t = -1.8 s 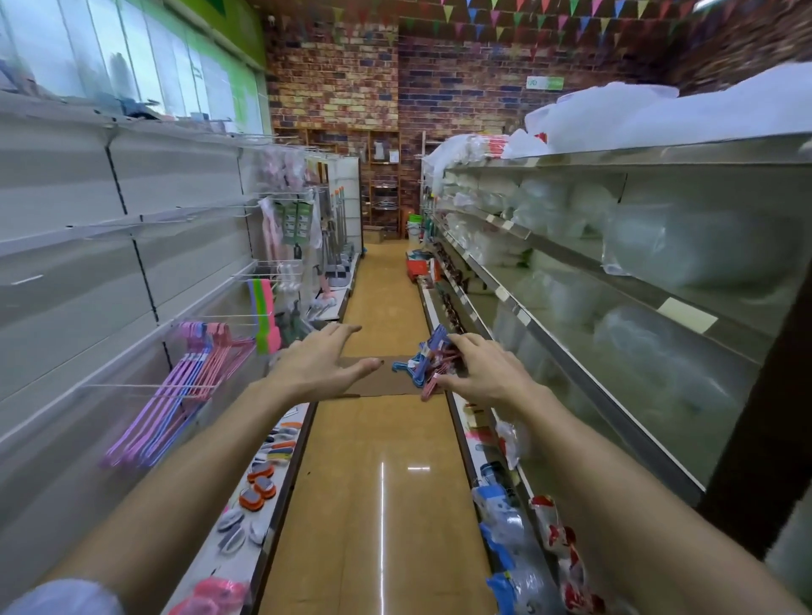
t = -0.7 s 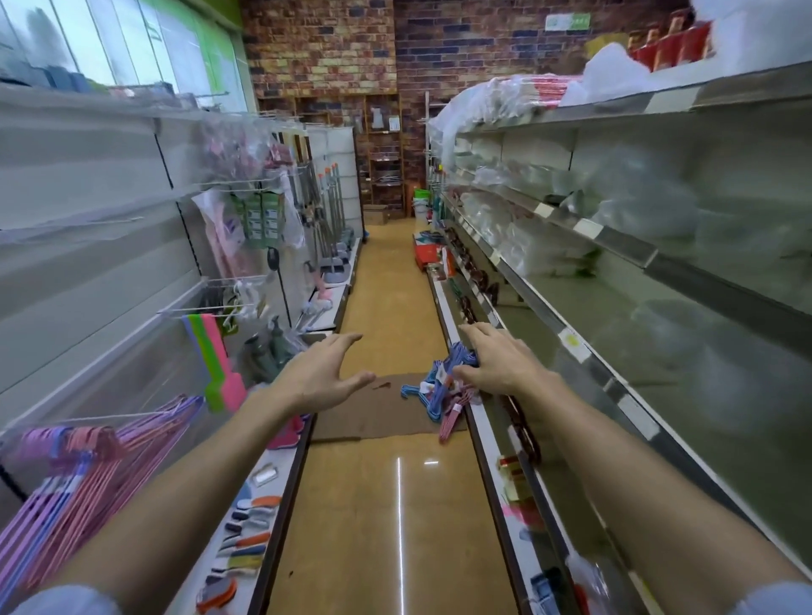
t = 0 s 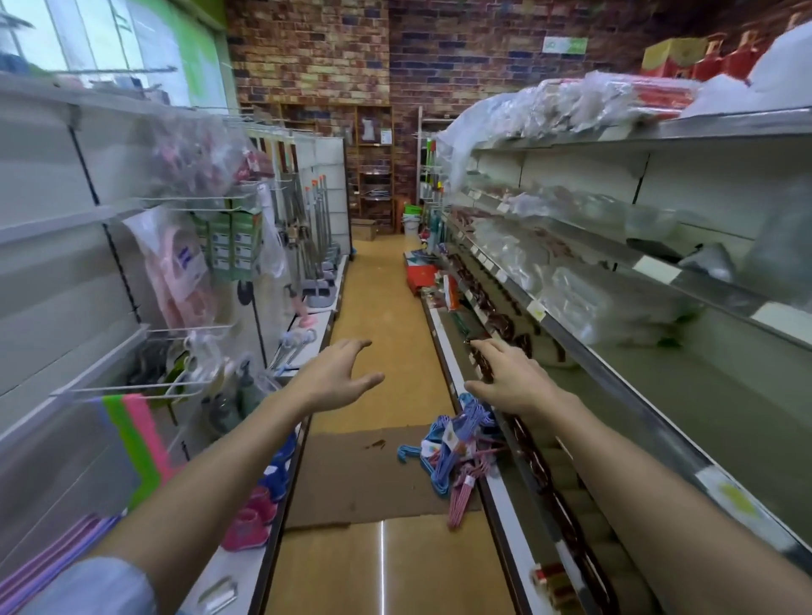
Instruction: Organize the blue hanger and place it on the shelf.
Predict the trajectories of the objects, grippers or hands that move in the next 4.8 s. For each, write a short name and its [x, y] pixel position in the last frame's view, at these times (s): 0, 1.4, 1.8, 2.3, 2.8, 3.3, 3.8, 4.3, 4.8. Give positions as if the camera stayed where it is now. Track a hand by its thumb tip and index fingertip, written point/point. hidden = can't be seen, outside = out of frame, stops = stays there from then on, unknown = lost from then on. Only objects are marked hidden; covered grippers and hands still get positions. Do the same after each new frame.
periwinkle-blue hanger bundle with label: [457, 437] [457, 437] [457, 437] [457, 437] [457, 437] [459, 442] [458, 446] [453, 440] [431, 442]
left hand: [386, 372]/[370, 336] [382, 280]/[377, 269] [387, 335]/[381, 328] [399, 407]/[394, 395] [412, 423]/[411, 409] [412, 426]/[412, 414] [418, 425]/[419, 420] [439, 441]/[438, 423] [415, 429]/[420, 425]
right hand: [463, 381]/[472, 337] [409, 296]/[418, 280] [419, 343]/[428, 329] [439, 406]/[444, 391] [461, 419]/[461, 407] [457, 423]/[458, 418] [458, 423]/[458, 421] [460, 423]/[463, 420] [443, 442]/[446, 436]

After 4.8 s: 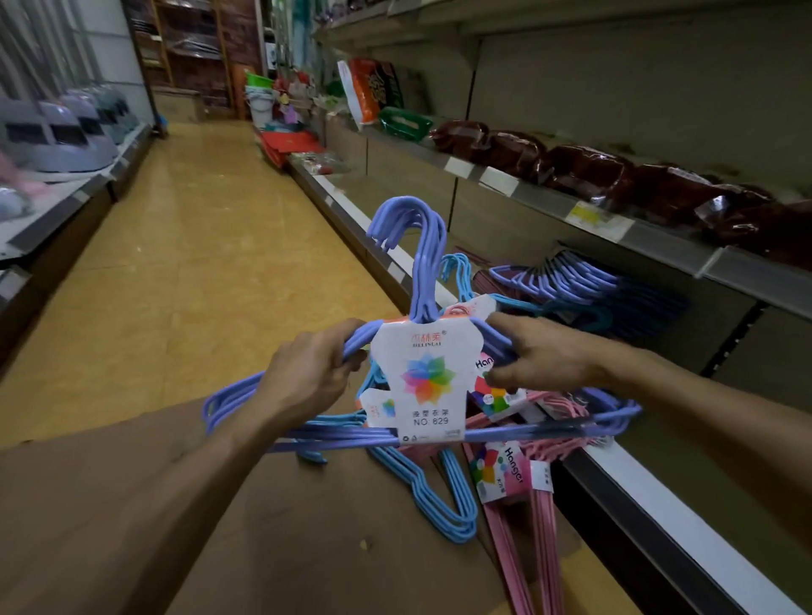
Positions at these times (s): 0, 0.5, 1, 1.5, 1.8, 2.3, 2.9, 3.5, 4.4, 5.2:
periwinkle-blue hanger bundle with label: [428, 387] [350, 429] [293, 456] [254, 471] [214, 455] [39, 544] outside outside outside outside
left hand: [360, 351]/[375, 334] [322, 382]/[344, 328] [327, 326]/[330, 297] [306, 283]/[312, 295] [205, 285]/[228, 296] [13, 339]/[73, 363] outside outside [239, 374]/[248, 356] [456, 315]/[467, 301]
right hand: [487, 378]/[491, 352] [428, 428]/[437, 416] [370, 455]/[376, 446] [285, 482]/[310, 463] [231, 498]/[227, 471] outside outside outside [290, 490]/[288, 483] [611, 320]/[601, 327]

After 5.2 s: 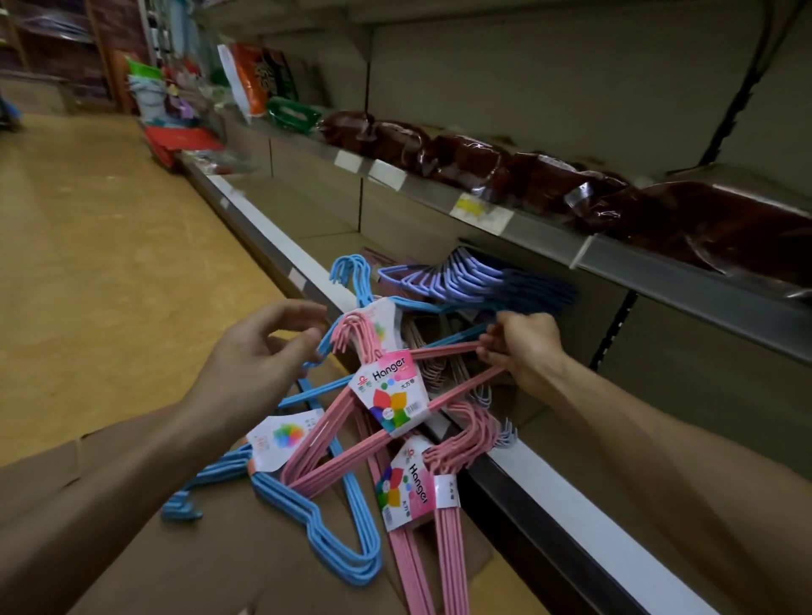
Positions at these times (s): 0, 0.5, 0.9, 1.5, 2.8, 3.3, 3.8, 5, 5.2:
periwinkle-blue hanger bundle with label: [482, 279] [472, 277] [492, 283] [438, 281] outside outside outside outside outside
left hand: [316, 329]/[330, 310] [408, 287]/[415, 272] [393, 312]/[401, 295] [386, 314]/[387, 304] outside outside [10, 332]/[3, 317] outside outside
right hand: [501, 317]/[492, 325] [482, 279]/[470, 280] [517, 307]/[505, 300] [506, 335]/[494, 322] [46, 394]/[70, 402] [76, 429]/[93, 416] outside/[43, 514] outside outside

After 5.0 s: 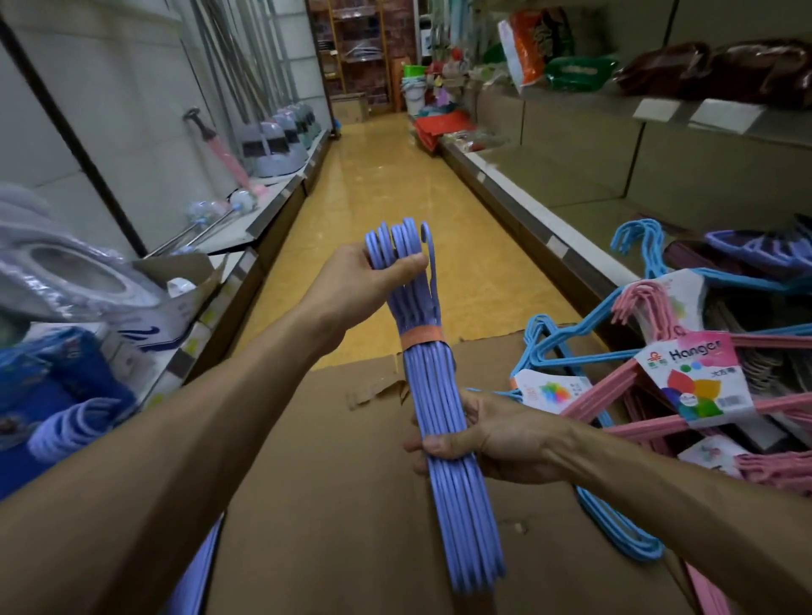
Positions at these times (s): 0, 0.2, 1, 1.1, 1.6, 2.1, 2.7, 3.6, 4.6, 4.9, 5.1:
periwinkle-blue hanger bundle with label: [434, 387] [385, 399] [173, 492] [168, 497] [163, 501] [187, 404] stops
periwinkle-blue hanger bunch without label: [761, 249] [761, 249] [761, 249] [761, 249] [761, 249] [761, 249] [761, 249] outside outside [728, 240] [638, 258]
left hand: [424, 254]/[421, 260] [375, 284]/[343, 297] [157, 412]/[152, 360] [150, 420]/[145, 370] [149, 427]/[138, 378] [254, 337]/[261, 327] [484, 272]/[494, 264] [728, 294]/[764, 284] [638, 285]/[662, 281] [574, 277]/[593, 273] [513, 273]/[528, 270]
right hand: [427, 450]/[413, 418] [381, 460]/[373, 427] [171, 554]/[185, 526] [166, 561]/[182, 530] [159, 561]/[179, 541] [290, 484]/[303, 483] [557, 400]/[553, 410] outside/[780, 249] outside/[807, 269] [733, 314]/[751, 299] [657, 324]/[655, 308]

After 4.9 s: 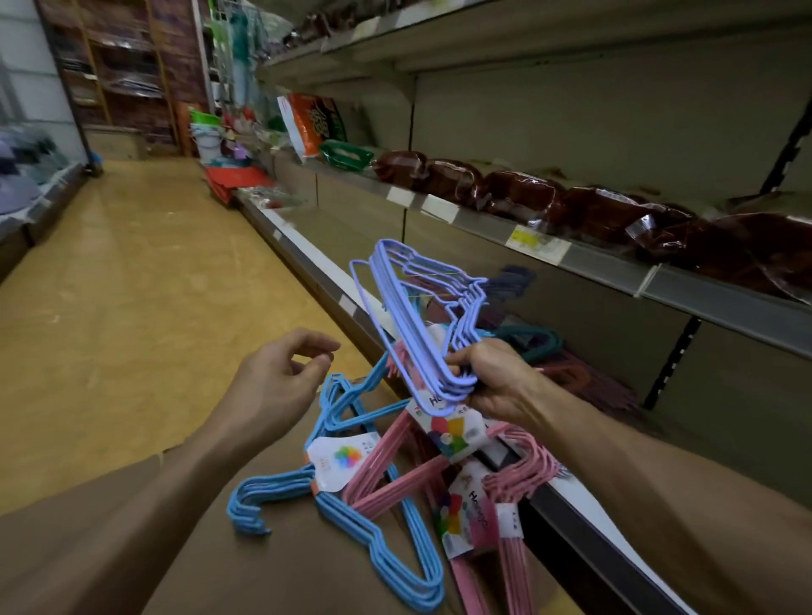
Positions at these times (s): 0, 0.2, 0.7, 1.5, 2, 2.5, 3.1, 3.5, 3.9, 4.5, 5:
periwinkle-blue hanger bunch without label: [421, 320] [359, 341] [202, 415] [76, 532] [120, 516] [105, 565] outside outside outside outside outside
left hand: [325, 353]/[341, 348] [260, 355]/[276, 351] [148, 354]/[153, 342] [96, 315]/[112, 384] [36, 326]/[86, 344] outside/[99, 350] outside/[32, 378] outside outside outside outside
right hand: [454, 367]/[460, 356] [403, 385]/[397, 373] [333, 452]/[316, 447] [284, 501]/[242, 508] [231, 585]/[213, 472] [95, 554]/[126, 563] outside outside outside outside outside

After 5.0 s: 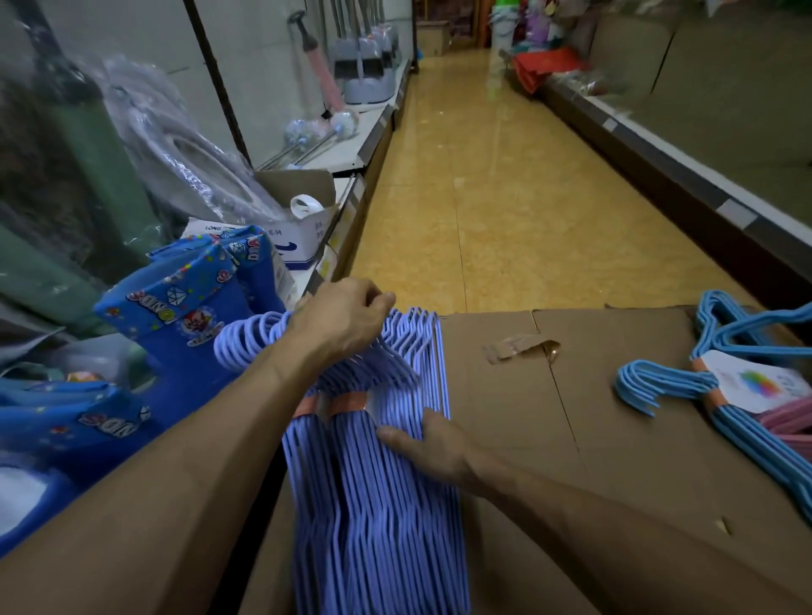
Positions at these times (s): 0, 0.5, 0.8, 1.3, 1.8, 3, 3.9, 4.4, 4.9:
pink hanger bundle with label: [793, 425] [793, 425] [793, 425] [793, 425] [793, 425] outside [765, 325] [668, 351] [492, 371]
left hand: [393, 289]/[385, 301] [452, 253]/[461, 265] [560, 222]/[573, 227] outside outside outside outside outside [570, 259]/[561, 155]
right hand: [375, 429]/[403, 438] [477, 470]/[486, 430] [552, 466]/[547, 434] [765, 407]/[733, 389] outside outside outside outside/[758, 341] [540, 406]/[523, 378]

